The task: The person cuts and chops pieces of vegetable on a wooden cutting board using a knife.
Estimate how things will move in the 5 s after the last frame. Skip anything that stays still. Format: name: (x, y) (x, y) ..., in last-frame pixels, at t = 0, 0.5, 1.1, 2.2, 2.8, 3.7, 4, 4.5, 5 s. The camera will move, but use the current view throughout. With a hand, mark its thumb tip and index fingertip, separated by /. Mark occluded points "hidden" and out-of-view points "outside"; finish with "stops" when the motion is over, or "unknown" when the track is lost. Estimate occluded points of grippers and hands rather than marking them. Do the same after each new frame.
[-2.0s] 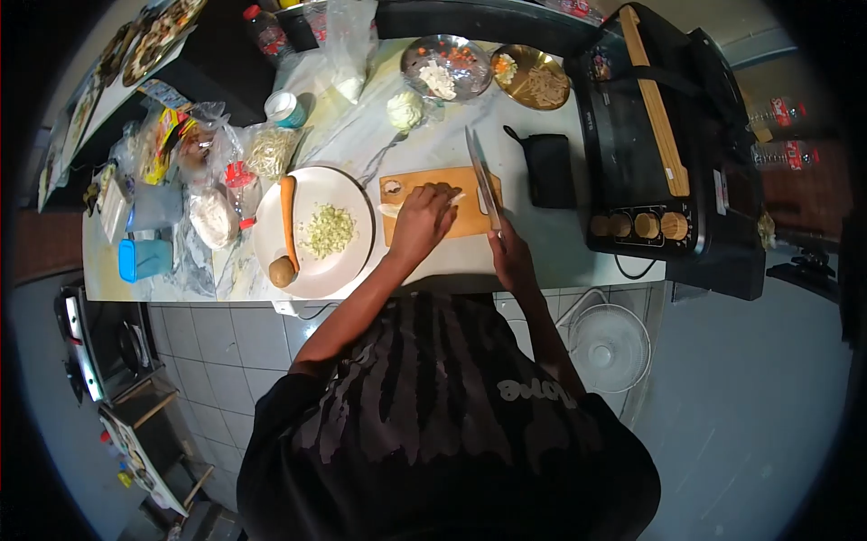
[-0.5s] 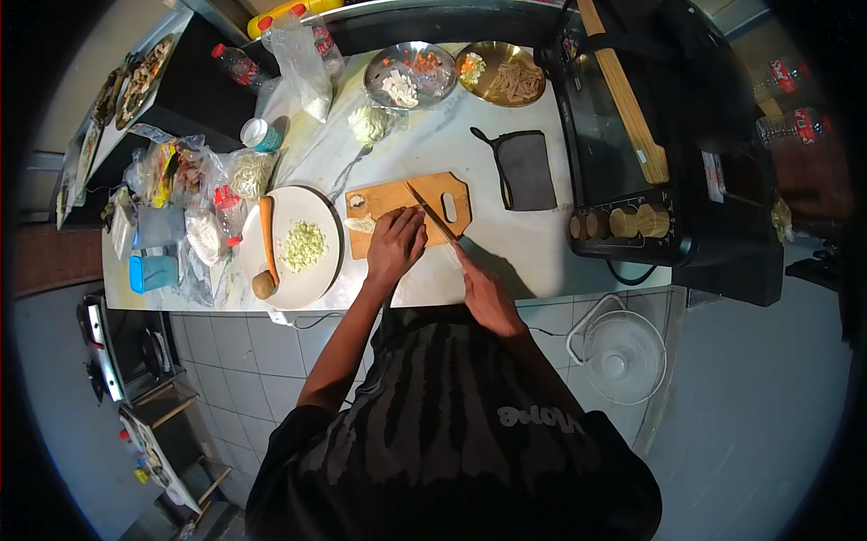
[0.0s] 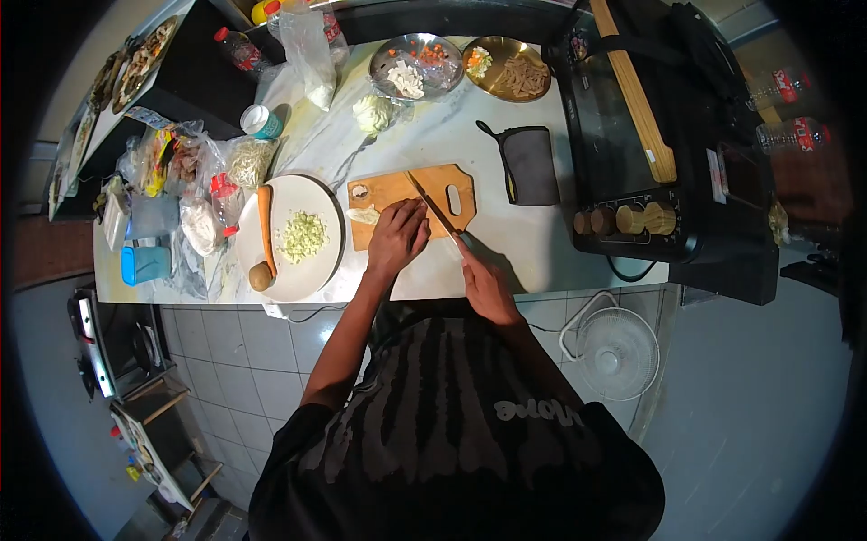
left hand: (422, 218)/(425, 202) (418, 222)/(421, 213) (415, 209)/(413, 203) (416, 205)/(414, 199) (415, 205)/(412, 197) (411, 203)/(407, 198) (414, 199)/(408, 199) (416, 196)/(406, 197) (414, 195)/(398, 199)
right hand: (466, 264)/(459, 229) (462, 266)/(455, 237) (464, 261)/(458, 228) (466, 259)/(457, 228) (470, 252)/(461, 221) (462, 255)/(455, 226) (464, 256)/(455, 224) (463, 250)/(455, 222) (468, 246)/(457, 224)

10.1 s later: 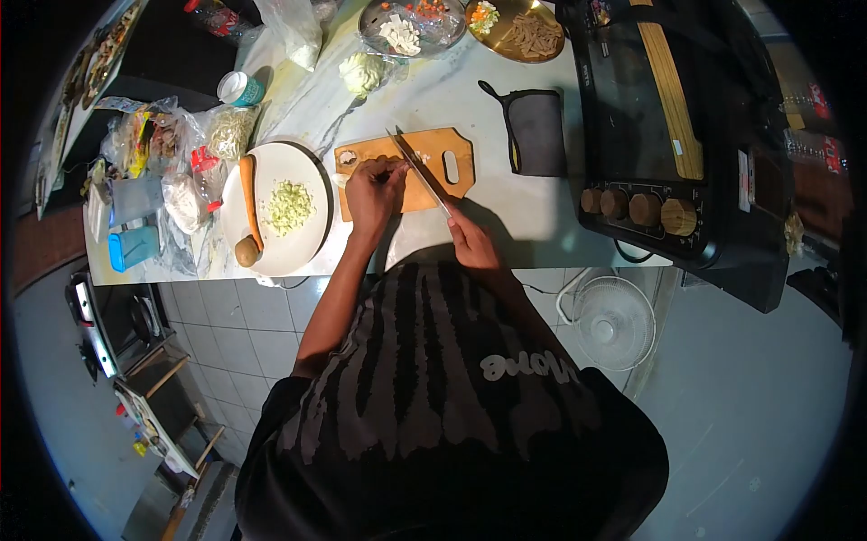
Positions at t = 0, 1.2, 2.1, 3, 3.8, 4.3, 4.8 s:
kitchen knife: (425, 176) (445, 171) (415, 183) (300, 216) (324, 196) (427, 159) (403, 190)
thin pale cabbage strip: (408, 165) (416, 158) (392, 161) (274, 217) hidden hidden hidden
pale cabbage wedge: (340, 180) (340, 180) (340, 180) (340, 180) (340, 180) (368, 176) (372, 176)
left hand: (405, 164)/(398, 159) (410, 160)/(405, 149) (387, 164)/(385, 151) (279, 223)/(255, 215) (353, 226)/(295, 192) (372, 188)/(368, 176) (377, 187)/(371, 174)
right hand: (448, 218)/(444, 197) (469, 214)/(469, 196) (443, 216)/(446, 201) (332, 235)/(327, 216) (353, 227)/(345, 209) (434, 203)/(432, 193) (423, 226)/(418, 197)

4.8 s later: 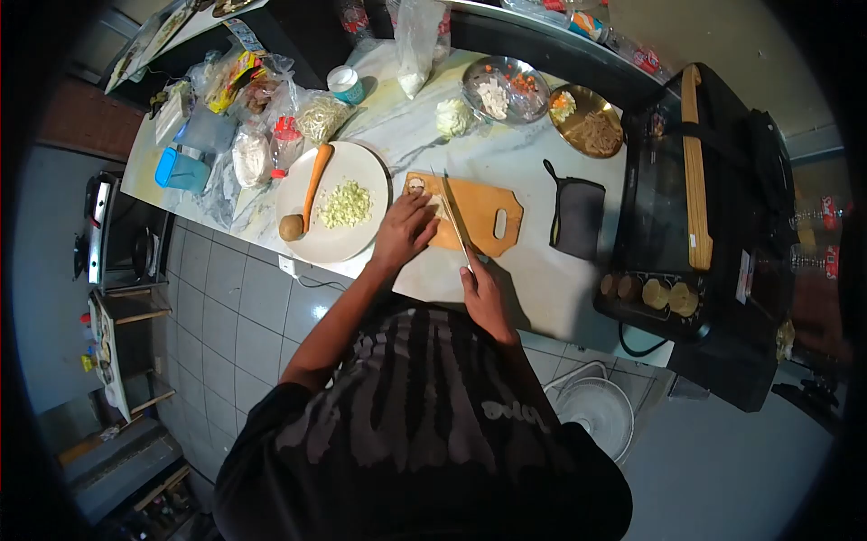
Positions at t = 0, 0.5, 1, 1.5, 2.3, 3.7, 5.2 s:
kitchen knife: (457, 227) (475, 169) (481, 166) (477, 191) (449, 222) (447, 217) (452, 213)
right hand: (463, 264)/(467, 237) (446, 212)/(466, 204) (448, 215)/(463, 206) (459, 230)/(472, 229) (465, 260)/(462, 233) (460, 267)/(461, 236) (471, 251)/(472, 231)

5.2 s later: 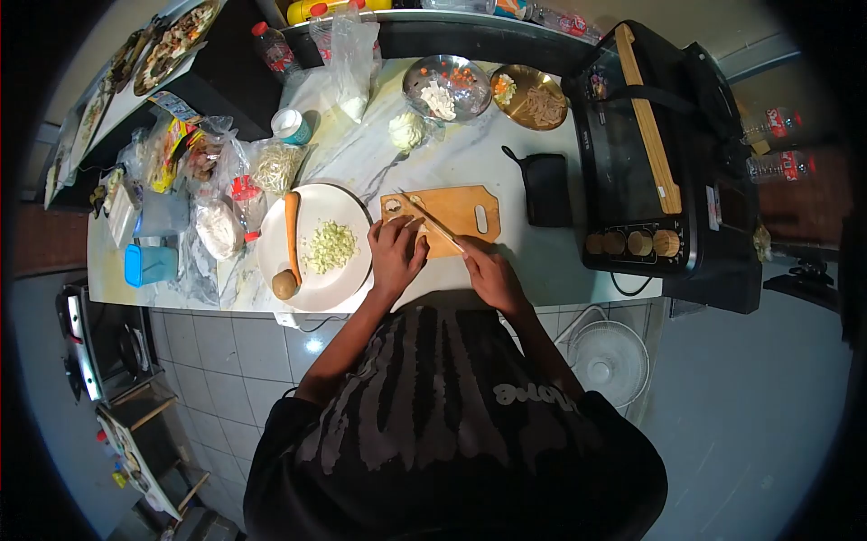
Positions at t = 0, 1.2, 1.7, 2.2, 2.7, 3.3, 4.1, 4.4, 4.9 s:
kitchen knife: (436, 225) (510, 165) (499, 163) (491, 162) (483, 164) (460, 218) stops
pale cabbage wedge: (415, 220) (457, 213) (450, 210) (449, 207) (443, 206) stops
left hand: (421, 237)/(420, 221) (450, 190)/(462, 192) (446, 204)/(448, 195) (444, 206)/(444, 196) stops
right hand: (465, 254)/(459, 235) (466, 217)/(485, 197) (452, 211)/(473, 197) (456, 203)/(471, 192) (474, 200)/(483, 190) (472, 261)/(470, 239) stops

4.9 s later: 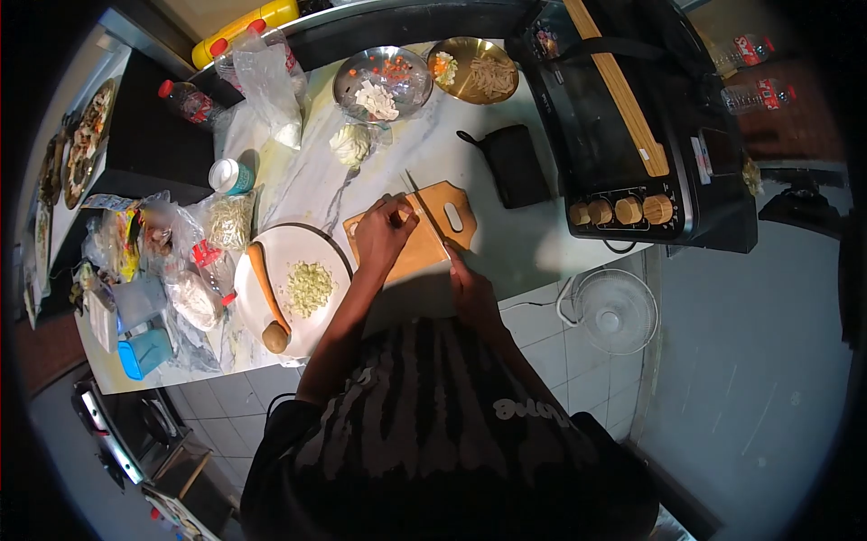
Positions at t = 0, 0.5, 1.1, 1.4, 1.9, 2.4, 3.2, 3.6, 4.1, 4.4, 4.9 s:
kitchen knife: (431, 219) (426, 217) (419, 218) (417, 218) (415, 212) (423, 217) (412, 221) (426, 221) (414, 226) stops

